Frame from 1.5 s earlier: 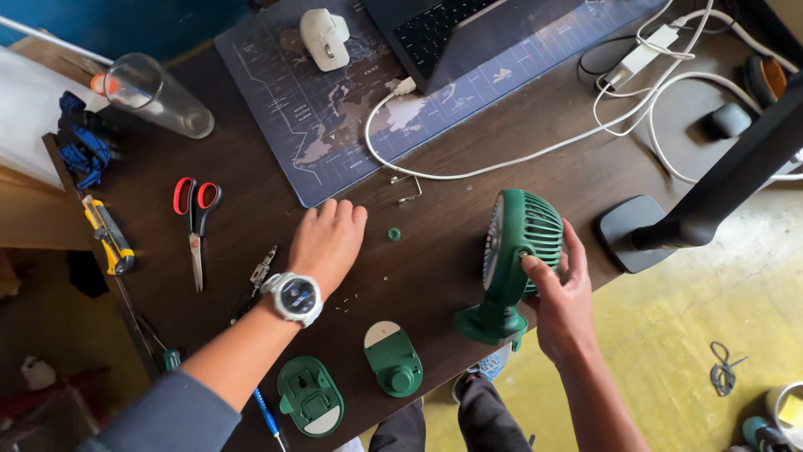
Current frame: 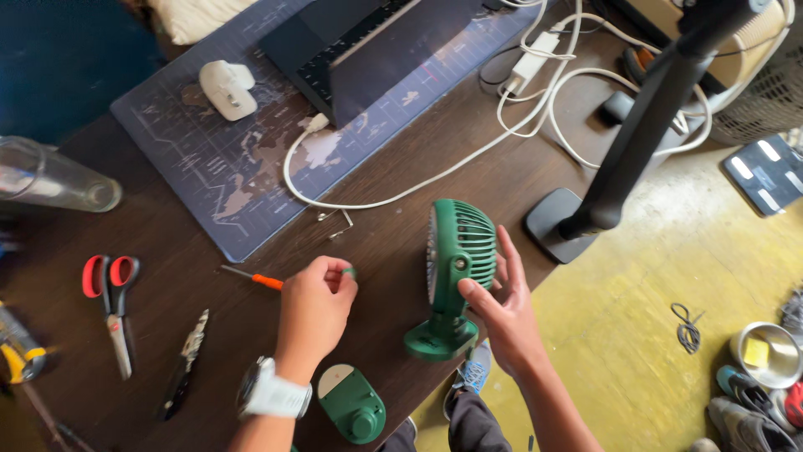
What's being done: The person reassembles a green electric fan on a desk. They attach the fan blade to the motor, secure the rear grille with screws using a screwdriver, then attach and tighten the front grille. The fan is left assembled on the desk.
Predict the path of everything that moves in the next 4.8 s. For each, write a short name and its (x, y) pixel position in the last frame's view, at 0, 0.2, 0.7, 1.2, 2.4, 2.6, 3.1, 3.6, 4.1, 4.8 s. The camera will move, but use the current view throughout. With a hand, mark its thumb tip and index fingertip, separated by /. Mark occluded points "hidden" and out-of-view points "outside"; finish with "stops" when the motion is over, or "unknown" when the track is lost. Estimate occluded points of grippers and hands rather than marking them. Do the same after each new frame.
small round green cap: (350, 272) (416, 265) (455, 266) (456, 266) (459, 261) (461, 262) (461, 259) (456, 259) (461, 256) (477, 257)
left hand: (351, 272)/(346, 268) (409, 270)/(413, 262) (447, 267)/(445, 265) (452, 270)/(448, 267) (452, 262)/(452, 262) (453, 265)/(452, 267) (454, 260)/(449, 262) (453, 263)/(442, 250) (454, 257)/(441, 215) (446, 248)/(444, 219)
right hand: (466, 282)/(500, 226) (458, 283)/(497, 224) (457, 288)/(494, 229) (465, 277)/(494, 228) (473, 266)/(493, 225) (472, 266)/(492, 226) (469, 268)/(493, 223) (468, 267)/(489, 223) (467, 263)/(492, 218) (488, 262)/(500, 223)

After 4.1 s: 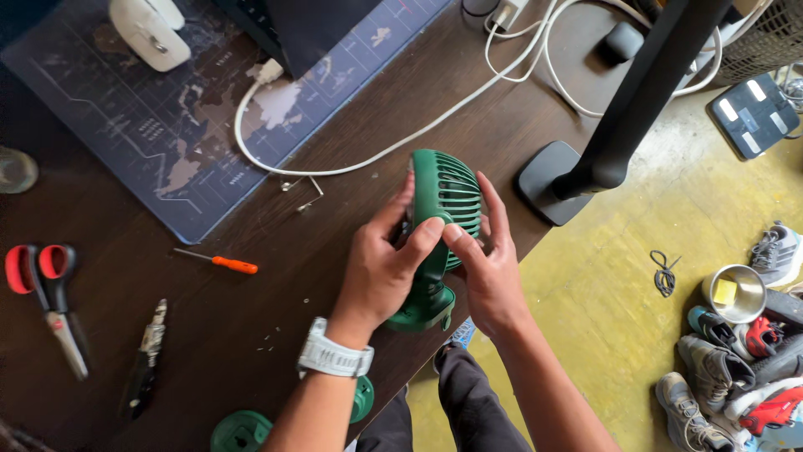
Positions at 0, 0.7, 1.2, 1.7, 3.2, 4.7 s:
green electric fan: (440, 230) (443, 230) (439, 237) (442, 230) (452, 244) (534, 285)
small round green cap: (444, 222) (461, 224) hidden hidden (518, 233) (514, 404)
left hand: (436, 227)/(420, 177) (427, 217)/(424, 181) (452, 232)/(416, 191) (458, 233)/(422, 190) (457, 260)/(396, 210) (531, 437)/(485, 252)
right hand: (451, 232)/(478, 178) (474, 230)/(486, 182) (468, 234)/(472, 191) (470, 237)/(476, 191) (528, 242)/(519, 228) (550, 430)/(588, 206)

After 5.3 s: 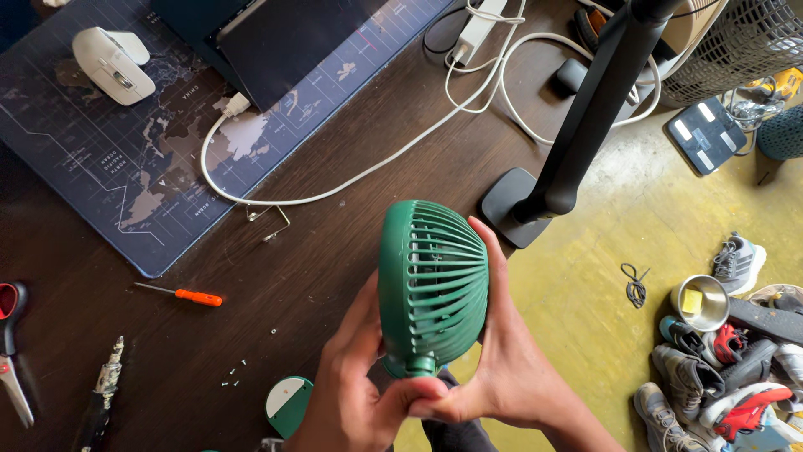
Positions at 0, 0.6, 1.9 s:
green electric fan: (430, 286) (419, 285) (408, 273)
small round green cap: (422, 368) (411, 373) (387, 293)
left hand: (447, 383)/(409, 266) (436, 387)/(388, 259) (397, 309)/(376, 288)
right hand: (414, 411)/(473, 216) (398, 399)/(462, 206) (374, 319)/(452, 224)

